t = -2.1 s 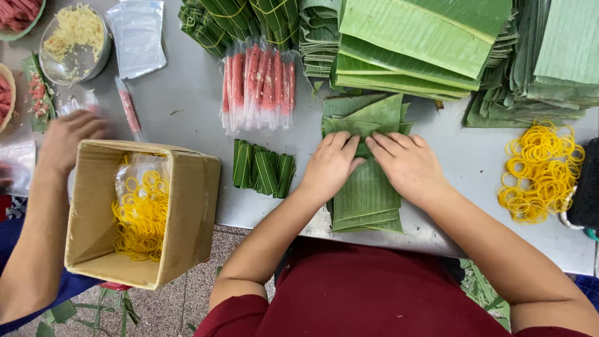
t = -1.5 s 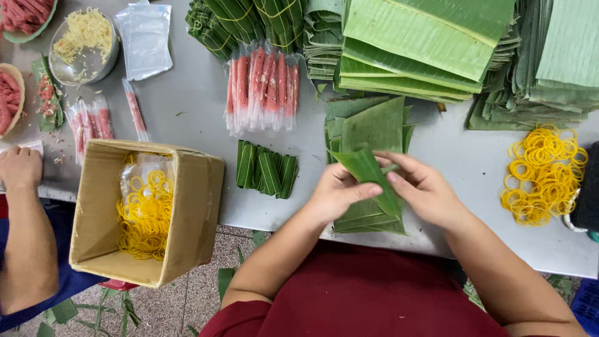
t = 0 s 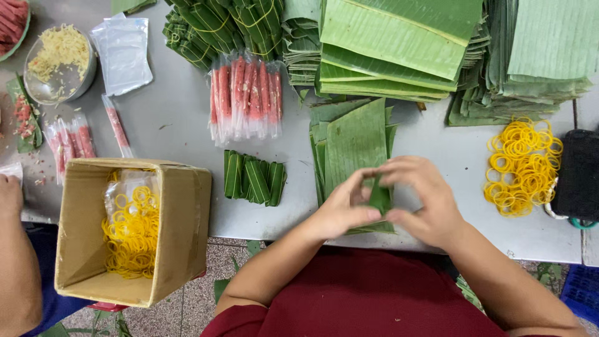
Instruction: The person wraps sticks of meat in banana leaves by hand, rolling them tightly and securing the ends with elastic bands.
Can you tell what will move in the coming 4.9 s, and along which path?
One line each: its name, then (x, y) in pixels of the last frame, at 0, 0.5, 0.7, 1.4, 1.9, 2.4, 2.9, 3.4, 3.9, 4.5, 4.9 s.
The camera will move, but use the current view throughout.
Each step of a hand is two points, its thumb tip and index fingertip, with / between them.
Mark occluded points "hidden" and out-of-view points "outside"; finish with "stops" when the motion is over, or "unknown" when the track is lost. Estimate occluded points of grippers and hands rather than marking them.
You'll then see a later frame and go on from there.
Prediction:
rolled banana leaf parcel: (380, 195) (407, 218) (409, 209) (388, 185) (367, 181) (384, 188) (340, 177) (324, 188) (350, 182) (262, 197) (238, 180)
yellow rubber band: hidden hidden hidden hidden hidden (408, 179) (345, 186) (346, 194) (349, 190) hidden hidden
large banana leaf sheet: (401, 32) (401, 32) (401, 32) (401, 32) (401, 32) (401, 32) (401, 32) (401, 32) (401, 32) (401, 32) (394, 17)
left hand: (381, 222)/(382, 175) (391, 247)/(410, 183) (403, 237)/(407, 176) (388, 222)/(387, 156) (359, 208)/(374, 154) (381, 221)/(383, 157) (354, 206)/(330, 145) (349, 202)/(299, 159) (366, 214)/(338, 151) (279, 224)/(252, 172) (273, 204)/(232, 171)
right hand: (387, 210)/(390, 183) (411, 188)/(410, 186) (441, 174)/(434, 169) (429, 182)/(431, 177) (505, 150)/(509, 152) (422, 187)/(422, 181) (372, 223)/(376, 221) (409, 192)/(378, 191) (368, 214)/(360, 184) (377, 94)/(389, 54) (381, 75)/(411, 5)

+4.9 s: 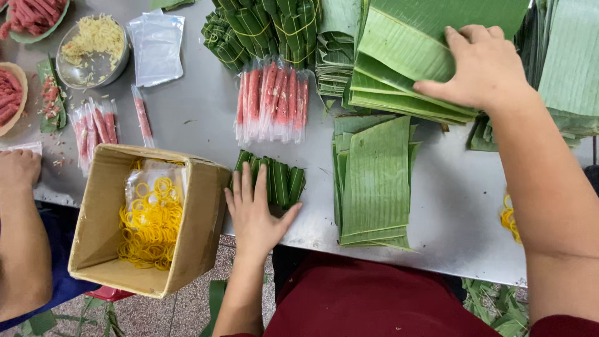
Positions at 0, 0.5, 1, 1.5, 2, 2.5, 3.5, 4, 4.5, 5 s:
large banana leaf sheet: (438, 37) (445, 26) (424, 99) (371, 170) (395, 182) (380, 165) (347, 146) (128, 205) (283, 144) (421, 201)
left hand: (294, 206)/(258, 168) (306, 191)/(281, 157) (362, 154)/(361, 133) (336, 211)/(341, 191) (352, 228)/(356, 216) (345, 190)/(342, 176) (337, 163)/(349, 157) (166, 182)/(150, 162) (308, 142)/(314, 128) (391, 196)/(406, 192)
right hand: (416, 92)/(453, 28) (464, 64)/(471, 53) (419, 168)/(438, 130) (461, 202)/(443, 119) (438, 170)/(404, 121) (419, 174)/(413, 156) (420, 144)/(420, 137) (535, 32)/(571, 4) (419, 197)/(416, 195) (421, 212)/(410, 187)

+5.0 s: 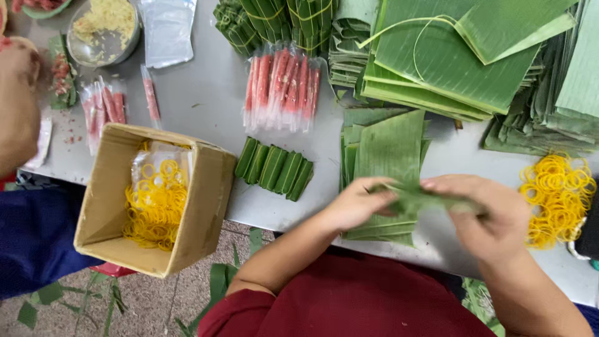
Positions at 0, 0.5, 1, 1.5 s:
large banana leaf sheet: (421, 199) (390, 219) (384, 171) (378, 175)
left hand: (392, 193)/(407, 189) (393, 217)/(394, 209) (276, 81)/(273, 75) (326, 121)/(328, 103)
right hand: (420, 210)/(410, 185) (395, 198)/(407, 192) (385, 192)/(370, 174) (381, 188)/(371, 172)

